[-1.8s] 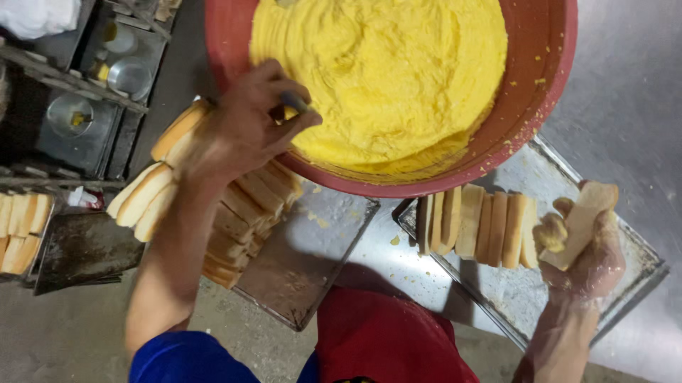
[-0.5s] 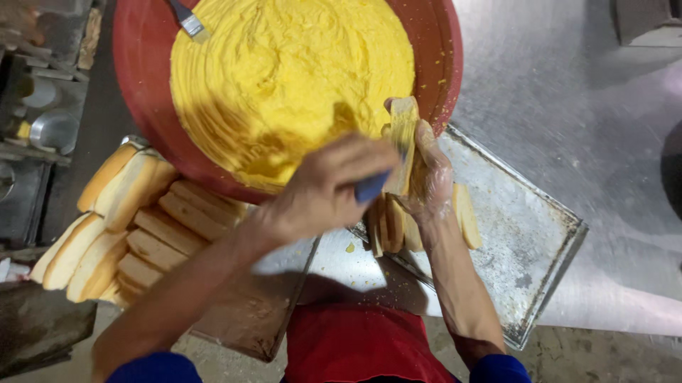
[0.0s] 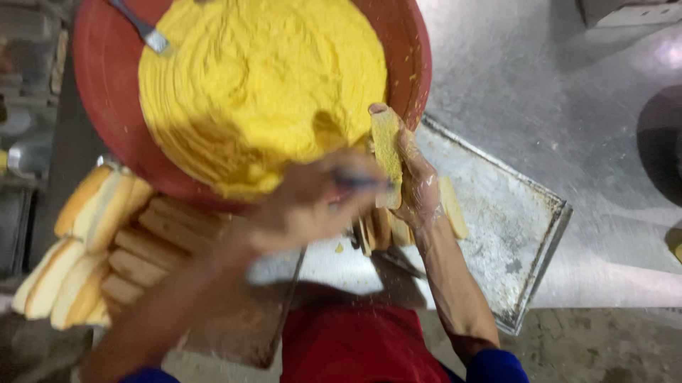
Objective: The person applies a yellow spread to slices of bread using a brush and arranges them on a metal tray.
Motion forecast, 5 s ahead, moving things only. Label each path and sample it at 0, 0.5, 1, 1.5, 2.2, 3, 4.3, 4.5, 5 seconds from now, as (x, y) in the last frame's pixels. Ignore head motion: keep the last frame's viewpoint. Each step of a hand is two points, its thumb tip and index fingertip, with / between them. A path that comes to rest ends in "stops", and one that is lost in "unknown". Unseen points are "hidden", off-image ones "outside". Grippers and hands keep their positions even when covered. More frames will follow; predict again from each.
blue-handled brush: (368, 183) (368, 121) (382, 180) (348, 149) (365, 175) (367, 202) (342, 115) (390, 199) (366, 130)
bread slice: (387, 157) (393, 157) (395, 144) (397, 148) (401, 152) (390, 146) (413, 162) (408, 152) (413, 149)
left hand: (381, 186)/(385, 178) (384, 125)/(385, 121) (387, 170)/(396, 163) (367, 151)/(364, 147) (384, 179)/(383, 174) (372, 199)/(375, 185) (356, 128)/(356, 119) (401, 193)/(411, 181) (381, 142)/(380, 139)
right hand: (409, 136)/(385, 116) (411, 133)/(386, 120) (413, 123)/(385, 105) (424, 125)/(384, 111) (430, 112)/(388, 107) (412, 135)/(389, 115) (436, 130)/(406, 112) (429, 124)/(399, 106) (441, 116)/(405, 100)

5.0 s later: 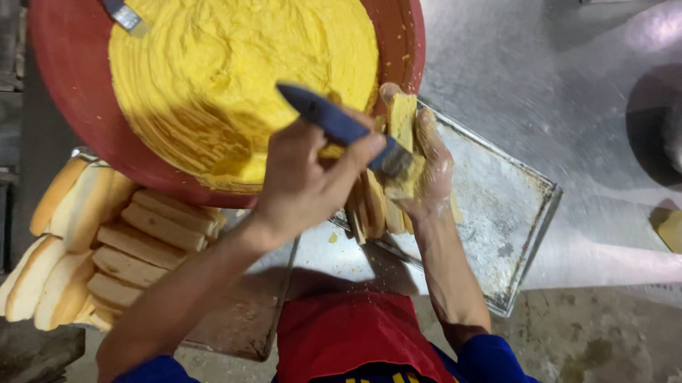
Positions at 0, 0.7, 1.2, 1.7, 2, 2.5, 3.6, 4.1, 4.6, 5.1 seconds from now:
blue-handled brush: (352, 131) (283, 76) (265, 99) (363, 124) (380, 219) (335, 91) (455, 91) (372, 138) (229, 162) (195, 169)
bread slice: (402, 146) (413, 161) (423, 167) (400, 159) (402, 162) (407, 167) (451, 185) (526, 182) (532, 185) (532, 185)
left hand: (368, 142)/(366, 139) (296, 83)/(291, 76) (279, 99)/(277, 95) (381, 163)/(384, 158) (394, 216)/(403, 205) (357, 98)/(353, 88) (475, 105)/(472, 99) (382, 148)/(377, 138) (235, 148)/(229, 133) (178, 162)/(171, 150)
right hand: (428, 111)/(391, 96) (435, 125)/(393, 114) (450, 132)/(409, 117) (429, 129)/(394, 121) (429, 130)/(400, 107) (416, 145)/(396, 117) (489, 177)/(469, 150) (525, 193)/(528, 156) (556, 204)/(572, 192) (421, 202)/(434, 184)

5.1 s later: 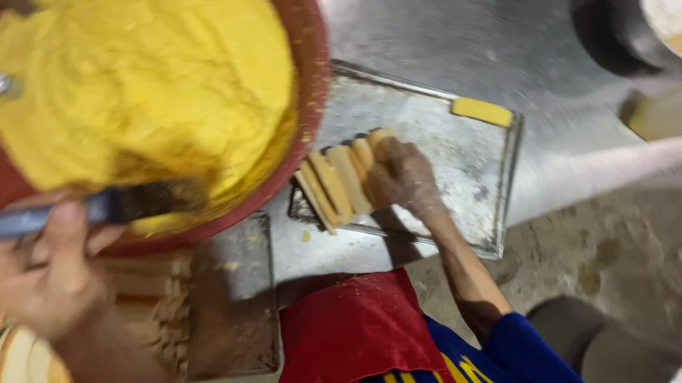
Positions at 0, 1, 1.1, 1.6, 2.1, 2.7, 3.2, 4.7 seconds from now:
blue-handled brush: (96, 209) (168, 99) (162, 110) (289, 213) (224, 103) (180, 77) (148, 117) (195, 122)
bread slice: (384, 160) (438, 158) (410, 161) (321, 133) (315, 155) (372, 150) (371, 154) (355, 135)
left hand: (70, 207)/(59, 197) (186, 100)/(180, 91) (181, 104)/(181, 97) (301, 202)/(303, 188) (261, 135)/(260, 127) (204, 94)/(195, 85) (173, 121)/(169, 110) (234, 135)/(217, 122)
right hand: (376, 169)/(384, 148) (462, 138)/(434, 116) (430, 139)/(401, 119) (342, 113)/(312, 97) (333, 126)/(299, 121) (396, 122)/(354, 118) (399, 125)/(359, 119) (381, 114)/(346, 108)

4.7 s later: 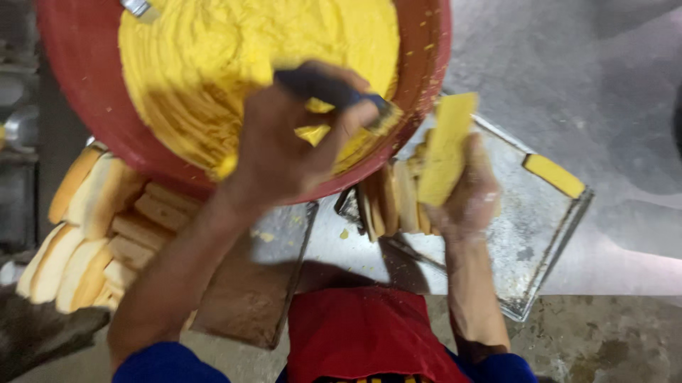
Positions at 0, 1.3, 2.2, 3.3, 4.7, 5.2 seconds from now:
blue-handled brush: (339, 95) (405, 221) (291, 80) (359, 108) (439, 94) (418, 165)
bread slice: (447, 149) (423, 142) (469, 177) (429, 172) (437, 171) (469, 158)
left hand: (368, 117)/(358, 101) (410, 208)/(420, 203) (305, 100)/(303, 91) (378, 131)/(380, 117) (454, 122)/(449, 119) (434, 187)/(435, 180)
right hand: (481, 137)/(444, 121) (451, 136)/(422, 117) (487, 172)/(455, 153) (456, 143)/(428, 117) (468, 139)/(434, 133) (514, 130)/(479, 98)

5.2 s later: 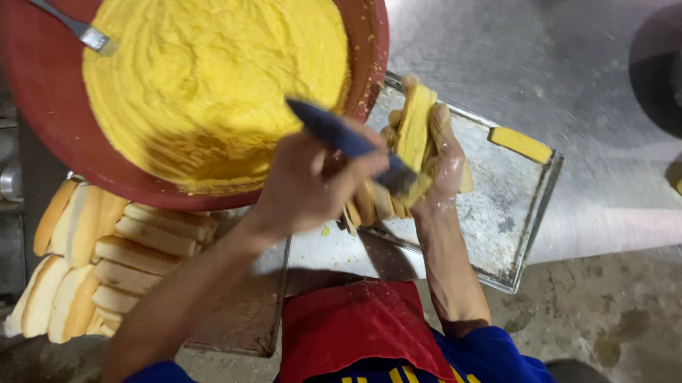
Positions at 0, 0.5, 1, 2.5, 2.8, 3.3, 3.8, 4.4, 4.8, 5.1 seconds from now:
blue-handled brush: (357, 147) (355, 118) (337, 54) (394, 215) (417, 218) (362, 185) (335, 173) (324, 181) (312, 180) (209, 165)
bread slice: (413, 136) (390, 154) (391, 166) (443, 137) (464, 141) (503, 139) (493, 144) (499, 150) (512, 156) (512, 156)
bread slice: (465, 173) (465, 173) (465, 173) (465, 173) (465, 173) (465, 173) (465, 173) (465, 173) (456, 148) (457, 144)
left hand: (375, 165)/(376, 158) (372, 132)/(370, 132) (352, 54)/(343, 50) (409, 219)/(411, 208) (419, 227)/(425, 210) (378, 181)/(381, 167) (355, 173)/(352, 162) (341, 182)/(337, 172) (331, 177)/(325, 168) (228, 166)/(215, 155)
right hand: (447, 103)/(411, 79) (423, 126)/(383, 117) (413, 139)/(381, 134) (458, 137)/(452, 103) (479, 141)/(480, 113) (495, 151)/(505, 119) (472, 157)/(480, 126) (463, 153)/(471, 118) (451, 146)/(467, 119) (443, 148)/(452, 139)

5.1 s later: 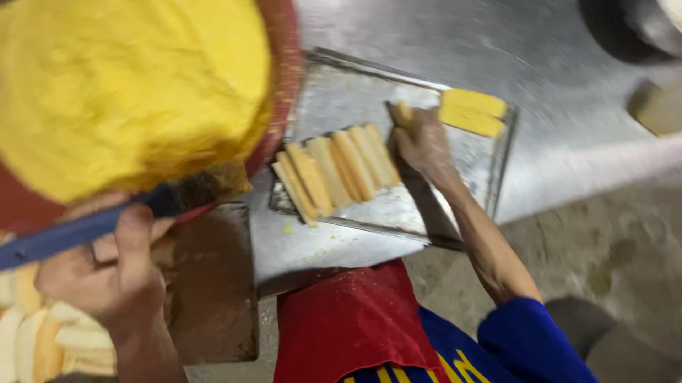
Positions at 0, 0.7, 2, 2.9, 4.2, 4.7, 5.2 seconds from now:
blue-handled brush: (117, 216) (187, 124) (210, 80) (163, 121) (280, 252) (228, 120) (305, 225)
bread slice: (407, 126) (350, 137) (264, 178) (320, 162) (259, 149) (247, 160) (288, 145)
left hand: (140, 211)/(123, 202) (200, 132)/(196, 124) (244, 106)/(242, 93) (182, 141)/(178, 132) (299, 242)/(297, 237) (263, 145)/(258, 134) (317, 215)/(326, 206)
right hand: (399, 129)/(407, 118) (415, 114)/(393, 91) (322, 132)/(303, 110) (393, 138)/(371, 121) (340, 99)/(307, 81) (336, 119)/(295, 121) (352, 120)/(324, 115)

